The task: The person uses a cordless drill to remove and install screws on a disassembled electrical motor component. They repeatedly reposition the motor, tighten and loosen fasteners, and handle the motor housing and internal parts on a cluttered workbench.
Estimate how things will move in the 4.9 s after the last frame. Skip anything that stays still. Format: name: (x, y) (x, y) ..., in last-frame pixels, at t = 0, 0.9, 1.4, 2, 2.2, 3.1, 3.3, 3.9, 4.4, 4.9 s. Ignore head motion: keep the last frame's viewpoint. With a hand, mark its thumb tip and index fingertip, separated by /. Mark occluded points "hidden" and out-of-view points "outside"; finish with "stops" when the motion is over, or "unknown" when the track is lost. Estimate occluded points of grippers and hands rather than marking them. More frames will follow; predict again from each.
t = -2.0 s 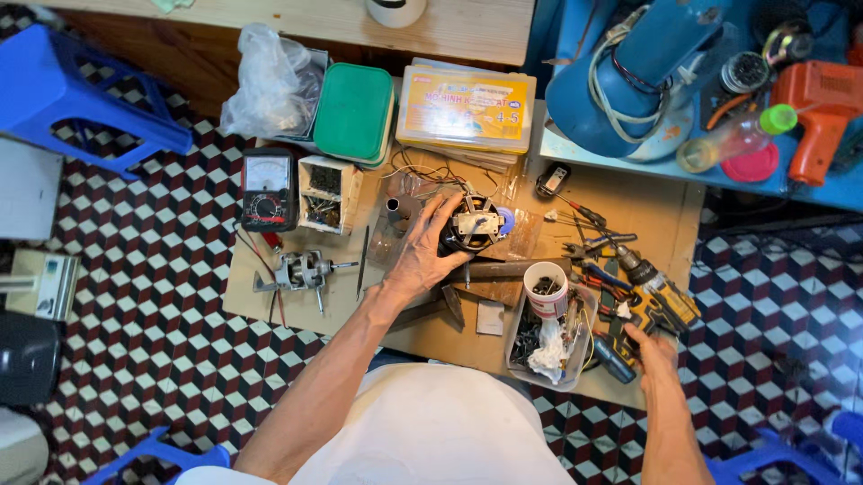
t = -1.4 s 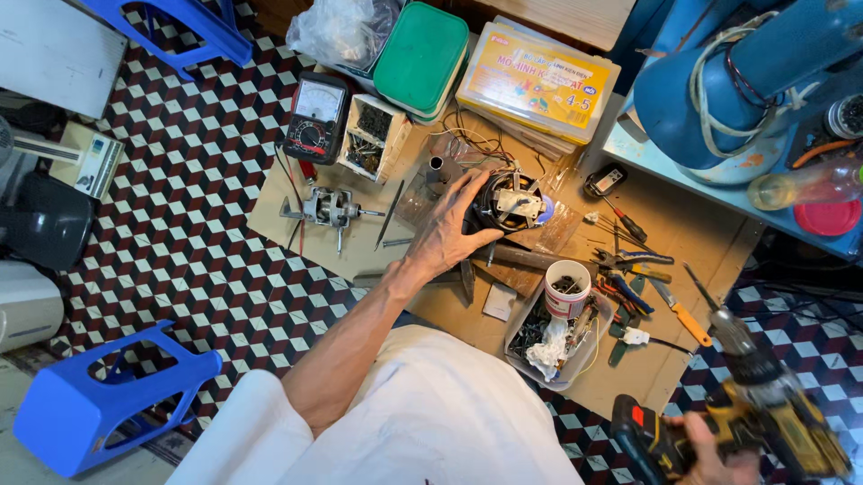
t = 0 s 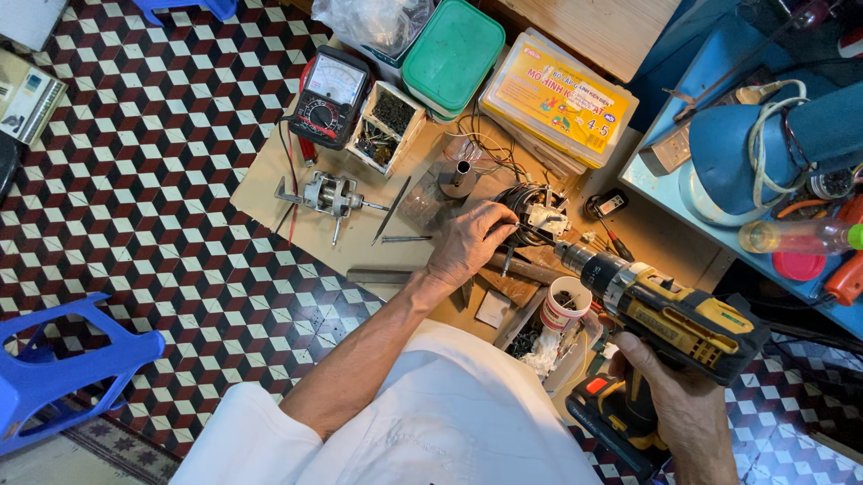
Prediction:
yellow and black cordless drill: (670, 327) (667, 317) (655, 279) (680, 261) (682, 254) (679, 250) (679, 250) (683, 250) (661, 256) (658, 255)
left hand: (514, 228)/(511, 219) (512, 229)/(512, 220) (516, 230)/(511, 224) (514, 229)/(513, 221) (512, 228)/(510, 222) (538, 250)/(525, 194) stops
right hand: (622, 338)/(625, 323) (622, 334)/(629, 308) (611, 311)/(615, 269) (627, 290)/(637, 277) (634, 284)/(640, 262) (629, 276)/(644, 258) (633, 282)/(639, 266) (629, 281)/(641, 273) (624, 293)/(634, 262) (616, 290)/(628, 255)

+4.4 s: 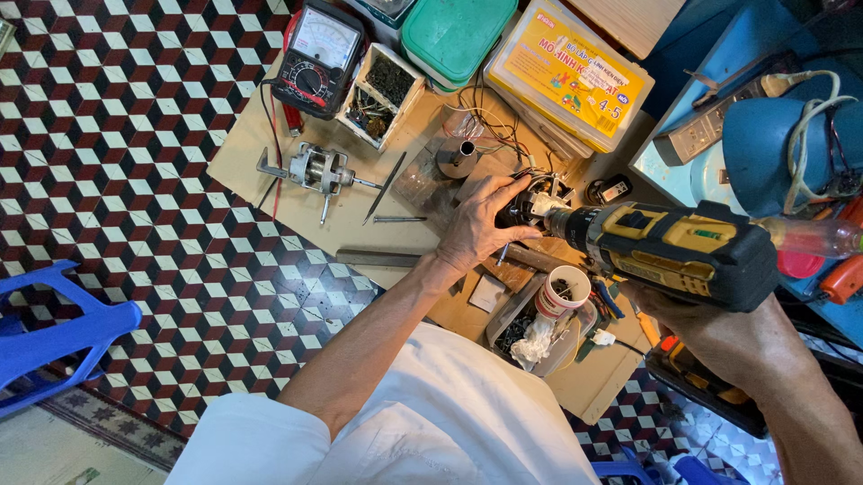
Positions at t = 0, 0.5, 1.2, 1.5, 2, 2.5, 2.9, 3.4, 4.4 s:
yellow and black cordless drill: (676, 261) (672, 262) (664, 259) (664, 256) (659, 248) (645, 240) (643, 245) (704, 324) (699, 324)
left hand: (538, 239)/(528, 177) (538, 239)/(527, 178) (539, 239)/(527, 177) (538, 239)/(526, 177) (537, 239)/(525, 176) (534, 238)/(523, 177) (530, 239)/(523, 177) (543, 249)/(535, 168) (553, 238)/(555, 170)
right hand: (630, 294)/(642, 262) (623, 292)/(638, 255) (619, 288)/(629, 251) (617, 282)/(628, 249) (616, 284)/(624, 252) (609, 276)/(619, 236) (616, 290)/(634, 252) (663, 345)/(678, 324) (650, 340)/(656, 322)

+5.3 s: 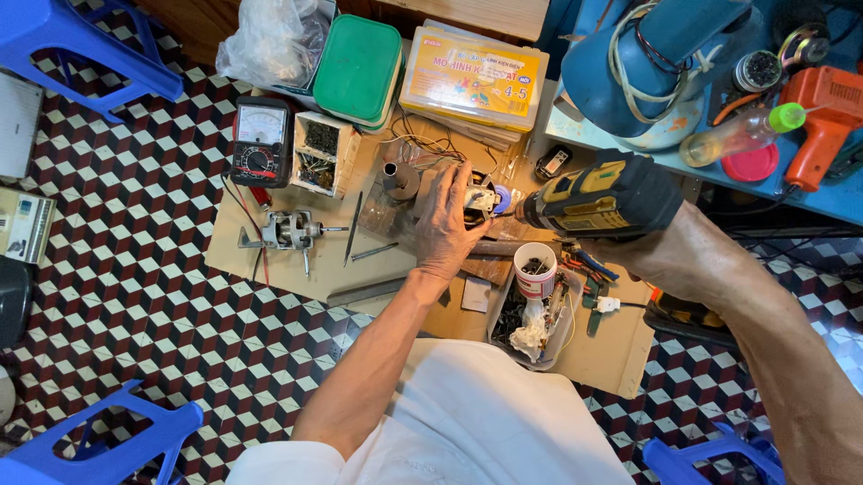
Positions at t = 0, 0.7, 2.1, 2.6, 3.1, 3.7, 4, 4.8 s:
yellow and black cordless drill: (610, 206) (609, 214) (595, 226) (593, 226) (595, 225) (594, 226) (594, 223) (596, 233)
right hand: (577, 250)/(578, 227) (577, 252)/(583, 228) (566, 256)/(575, 231) (564, 258)/(570, 231) (565, 261)/(579, 241) (565, 260)/(576, 237) (564, 257)/(576, 234) (589, 265)/(584, 199)

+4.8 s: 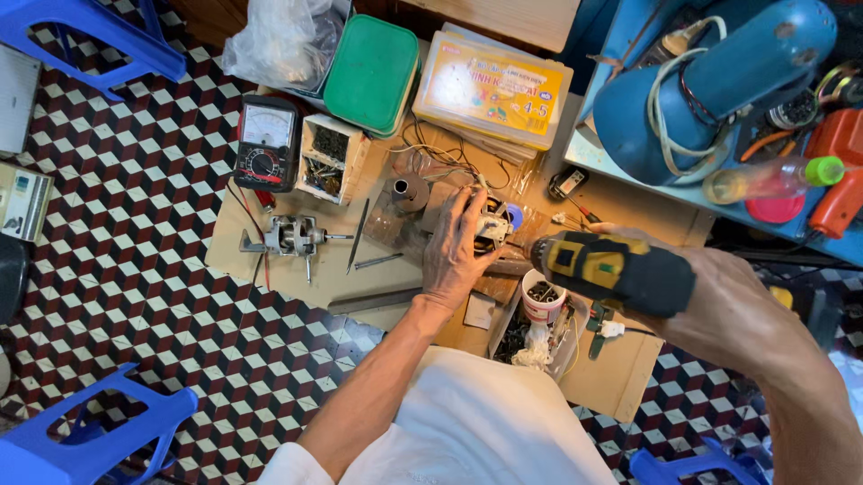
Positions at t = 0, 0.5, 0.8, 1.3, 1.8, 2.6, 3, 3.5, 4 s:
yellow and black cordless drill: (620, 273) (640, 224) (636, 223) (624, 231) (621, 221) (616, 201) (606, 208) (611, 250) (606, 247)
black electric motor with white gearbox: (485, 226) (479, 213) (478, 214) (477, 215) (469, 211) (461, 193) (453, 204) (430, 211) (428, 212)
left hand: (502, 252)/(481, 190) (506, 252)/(469, 194) (506, 254)/(467, 196) (505, 255)/(468, 198) (503, 255)/(467, 197) (502, 255)/(468, 197) (501, 254)/(465, 196) (499, 245)/(458, 192) (500, 245)/(458, 192)
right hand: (610, 308)/(609, 235) (590, 253)/(600, 220) (582, 253)/(595, 223) (589, 264)/(596, 236) (583, 255)/(587, 219) (591, 246)/(601, 215) (590, 250)/(597, 222) (578, 286)/(586, 249) (574, 283)/(581, 253)

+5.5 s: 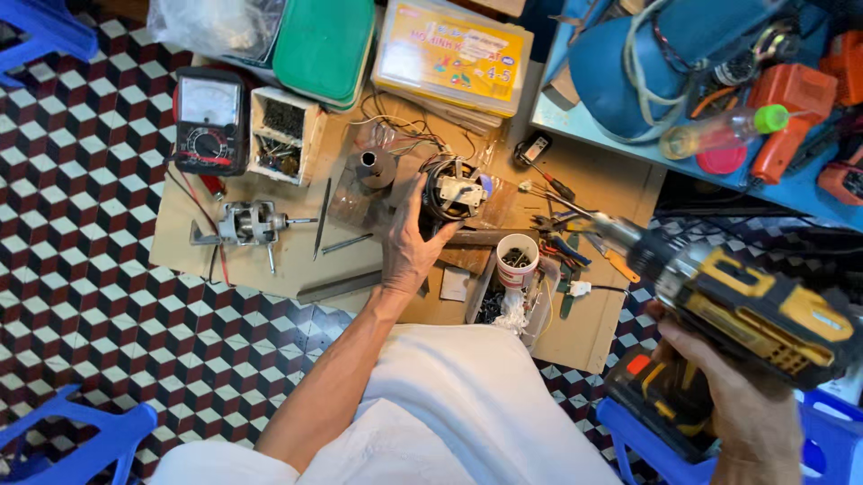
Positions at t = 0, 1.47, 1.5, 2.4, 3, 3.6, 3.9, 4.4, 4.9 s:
yellow and black cordless drill: (739, 321) (630, 297) stops
black electric motor with white gearbox: (453, 193) (363, 216) stops
crumpled white tissue: (510, 315) (496, 328) (498, 327) hidden hidden outside outside outside outside
left hand: (456, 225)/(421, 173) (296, 248)/(357, 254) (297, 246)/(360, 255) (181, 211)/(237, 191) outside outside outside outside outside
right hand: (668, 323)/(682, 294) (508, 329)/(523, 323) (505, 332)/(519, 327) (167, 236)/(163, 186) (14, 159)/(66, 179) outside outside (84, 49)/(82, 63) (0, 44)/(46, 54)

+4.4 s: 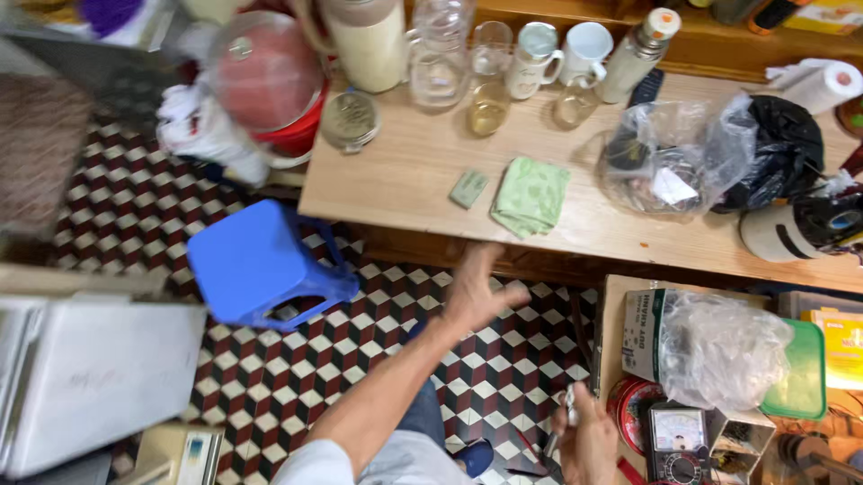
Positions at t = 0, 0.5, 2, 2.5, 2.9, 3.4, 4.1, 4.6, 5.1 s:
crumpled white tissue: (569, 407) (565, 447) outside outside outside outside outside outside outside
small pale green remote control: (468, 187) (542, 218) outside outside outside outside (745, 412) (715, 414) (715, 414)
left hand: (523, 296)/(493, 250) (547, 239)/(527, 214) outside outside outside outside (800, 462)/(781, 427) outside outside
right hand: (580, 386)/(572, 394) (584, 424)/(579, 408) outside outside outside outside outside outside outside

